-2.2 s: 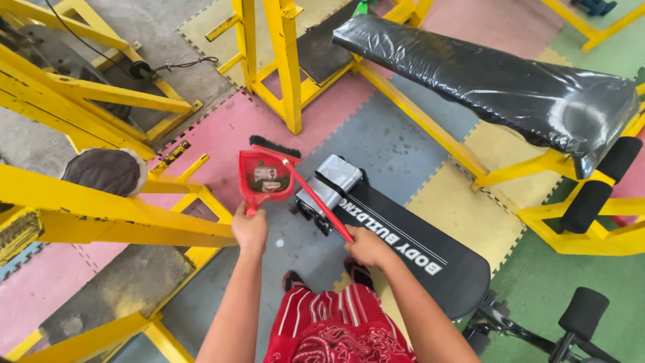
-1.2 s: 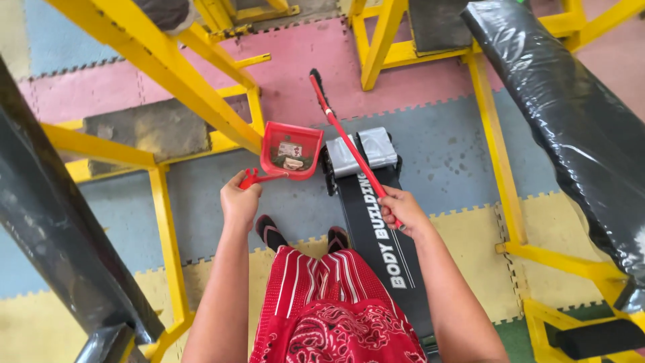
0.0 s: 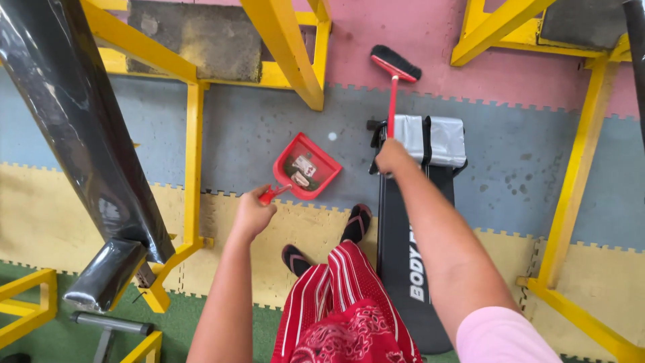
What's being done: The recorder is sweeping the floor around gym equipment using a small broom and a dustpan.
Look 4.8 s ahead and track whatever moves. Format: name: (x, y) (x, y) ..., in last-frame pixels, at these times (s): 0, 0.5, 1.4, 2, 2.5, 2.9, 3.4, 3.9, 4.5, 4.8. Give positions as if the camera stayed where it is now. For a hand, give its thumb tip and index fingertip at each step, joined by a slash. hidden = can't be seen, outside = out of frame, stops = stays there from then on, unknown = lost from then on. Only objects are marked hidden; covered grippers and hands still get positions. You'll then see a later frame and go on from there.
red long-handled dustpan: (305, 168) (290, 177) (267, 193) (269, 199) (255, 202) (236, 199) (204, 185) (193, 172) (183, 175) (183, 186)
small red broom with black bristles: (392, 101) (333, 160) (311, 197) (326, 228) (316, 209) (257, 209) (257, 156) (239, 183) (217, 145) (225, 188)
left hand: (270, 205)/(267, 185) (267, 200)/(262, 182) (247, 206)/(247, 187) (238, 215)/(245, 197) (211, 216)/(215, 197) (208, 220)/(206, 201) (170, 216)/(168, 201) (163, 206)/(159, 194) (159, 211)/(156, 203) (155, 218)/(153, 206)
right hand: (383, 164)/(387, 160) (319, 241)/(323, 221) (311, 258)/(314, 239) (313, 289)/(323, 270) (322, 270)/(324, 262) (268, 270)/(276, 250) (282, 221)/(289, 199) (281, 243)/(282, 227) (244, 210)/(249, 182) (272, 232)/(270, 210)

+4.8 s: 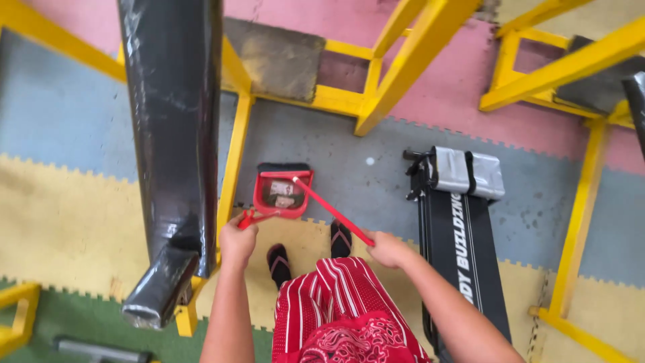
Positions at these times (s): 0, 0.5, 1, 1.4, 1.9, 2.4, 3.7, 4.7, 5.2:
red long-handled dustpan: (281, 194) (311, 208) (336, 236) (349, 252) (349, 257) (347, 257) (376, 278) (433, 301) (422, 289)
small red broom with black bristles: (319, 199) (353, 232) (378, 282) (406, 293) (369, 289) (348, 274) (386, 330) outside (395, 299)
left hand: (254, 223)/(246, 211) (267, 221)/(270, 202) (302, 235)/(310, 219) (326, 252)/(329, 234) (330, 250)/(335, 234) (324, 252)/(330, 238) (359, 271)/(363, 256) (424, 283)/(431, 275) (419, 273)/(425, 265)
right hand: (370, 245)/(362, 224) (362, 292)/(360, 295) (363, 333)/(359, 331) (375, 332)/(376, 321) outside/(361, 344) (315, 324)/(323, 311) outside outside (341, 314)/(347, 309)

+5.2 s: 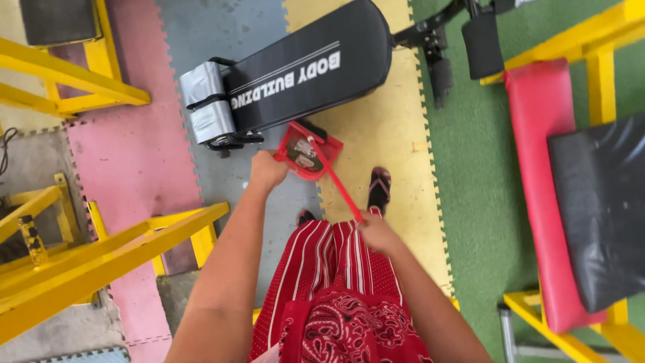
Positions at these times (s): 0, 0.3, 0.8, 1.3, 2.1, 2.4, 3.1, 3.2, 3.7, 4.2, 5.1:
red long-handled dustpan: (307, 151) (308, 160) (313, 171) (310, 171) (314, 182) (352, 192) (392, 207) (394, 205) (385, 204) (352, 192) (346, 199)
small red broom with black bristles: (330, 169) (399, 173) (362, 184) (415, 174) (357, 201) (447, 208) (403, 228) (417, 229) (458, 238) (443, 248) (419, 288)
left hand: (290, 165)/(283, 157) (270, 174)/(272, 161) (292, 184)/(290, 171) (291, 182)/(286, 175) (290, 196)/(291, 187) (329, 207)/(328, 198) (374, 213)/(371, 204) (376, 213)/(371, 204) (355, 208)/(355, 194) (331, 193)/(332, 184) (330, 199)/(326, 191)
right hand: (358, 223)/(356, 212) (429, 240)/(428, 223) (357, 247)/(360, 232) (433, 237)/(435, 220) (384, 254)/(380, 239) (472, 262)/(466, 253) (407, 293)/(407, 275) (428, 294)/(425, 270) (473, 295)/(477, 281) (414, 278)/(411, 281) (389, 314)/(388, 310)

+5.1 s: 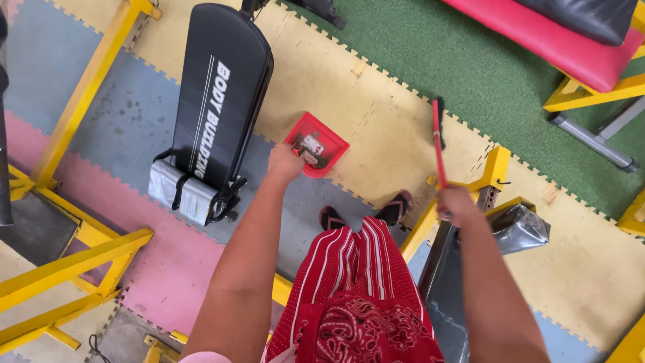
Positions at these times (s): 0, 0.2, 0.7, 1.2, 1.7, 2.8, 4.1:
red long-handled dustpan: (315, 145) (315, 146) (298, 153) (272, 179) (271, 179) (274, 182) (273, 153)
small red broom with black bristles: (439, 153) (384, 164) (370, 143) (327, 80) (316, 174) (337, 113) (342, 59)
left hand: (303, 156)/(296, 155) (302, 158)/(298, 156) (270, 197)/(267, 182) (264, 230)/(256, 221) (271, 210)/(264, 202) (277, 206)/(271, 201) (273, 171)/(270, 169)
right hand: (436, 195)/(434, 193) (380, 217)/(380, 207) (417, 190)/(413, 172) (351, 118)/(352, 120) (388, 197)/(369, 180) (404, 120)/(392, 113) (387, 87)/(389, 88)

